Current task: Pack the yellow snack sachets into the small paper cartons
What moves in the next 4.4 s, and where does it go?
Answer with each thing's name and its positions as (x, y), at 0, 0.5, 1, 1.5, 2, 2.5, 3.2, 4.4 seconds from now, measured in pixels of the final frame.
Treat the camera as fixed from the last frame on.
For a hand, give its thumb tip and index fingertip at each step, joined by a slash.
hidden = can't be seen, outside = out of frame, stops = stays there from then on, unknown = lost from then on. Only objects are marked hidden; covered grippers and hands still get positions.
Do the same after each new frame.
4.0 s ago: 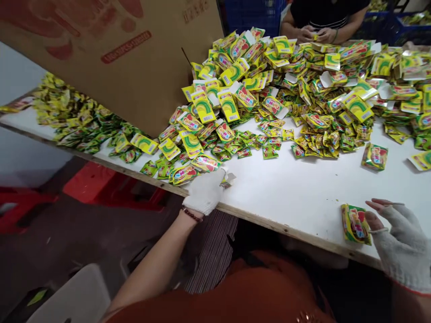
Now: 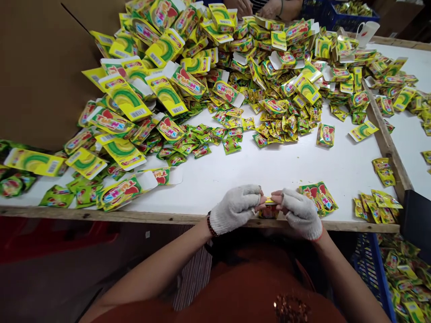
small printed paper carton: (268, 208) (305, 201) (310, 201) stops
small printed paper carton: (124, 190) (124, 190) (172, 179) (264, 202) (262, 205) (262, 207) (296, 203) (294, 198)
small printed paper carton: (164, 177) (164, 177) (164, 177) (164, 177) (164, 177) (164, 177) (165, 172) (260, 209)
left hand: (265, 203)/(266, 209) (221, 190)/(224, 179) (180, 181)/(171, 179) (262, 196)/(257, 186) (259, 192)/(258, 188) (258, 197)/(259, 201) (172, 177)/(171, 168) (259, 194)/(259, 196)
right hand: (279, 205)/(268, 201) (308, 190)/(300, 188) unknown

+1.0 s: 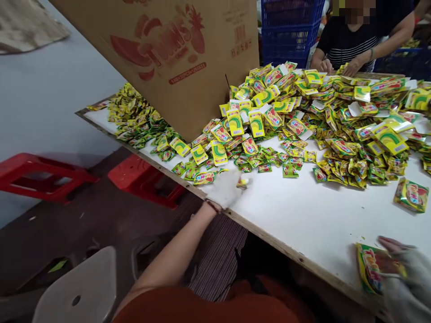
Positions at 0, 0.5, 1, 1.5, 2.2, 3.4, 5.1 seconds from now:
small printed paper carton: (241, 182) (317, 238) (314, 239) (315, 241) (357, 258) (356, 249) (356, 249)
small printed paper carton: (236, 177) (236, 177) (236, 177) (236, 177) (239, 175) (315, 242) hidden
left hand: (245, 186)/(239, 182) (314, 230)/(308, 217) (312, 225)/(311, 220) (311, 229)/(310, 234) (240, 181)/(240, 174) (312, 226)/(310, 228) (211, 181)/(212, 175)

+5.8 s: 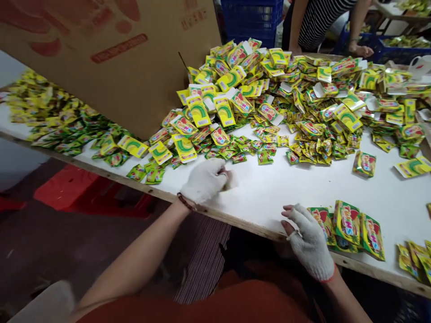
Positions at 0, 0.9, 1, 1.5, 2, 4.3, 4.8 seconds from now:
small printed paper carton: (227, 178) (293, 216) (294, 217) (296, 219) (296, 220) hidden hidden
left hand: (223, 175)/(222, 178) (288, 208)/(288, 202) (289, 207)/(288, 196) (294, 210)/(291, 211) (289, 213)/(292, 215) (358, 244)/(336, 228) (314, 211)/(311, 213)
right hand: (284, 221)/(282, 217) (299, 211)/(297, 212) (300, 210)/(301, 202) (299, 210)/(296, 210) (302, 215)/(295, 212) outside (345, 242)/(337, 239)

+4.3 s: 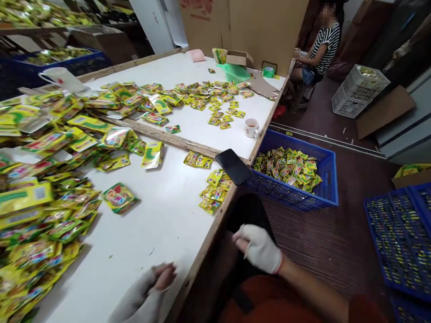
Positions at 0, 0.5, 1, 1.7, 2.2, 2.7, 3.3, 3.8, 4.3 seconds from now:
bunch of yellow snack sachets: (37, 260) (37, 260) (37, 260) (37, 260) (37, 260) (67, 260) (78, 264) (98, 261) (70, 286)
left hand: (169, 273)/(167, 271) (125, 317)/(137, 309) (133, 312)/(138, 299) outside outside outside unknown
right hand: (240, 237)/(236, 238) (178, 271)/(177, 275) (177, 273)/(183, 256) (165, 288)/(179, 275) unknown

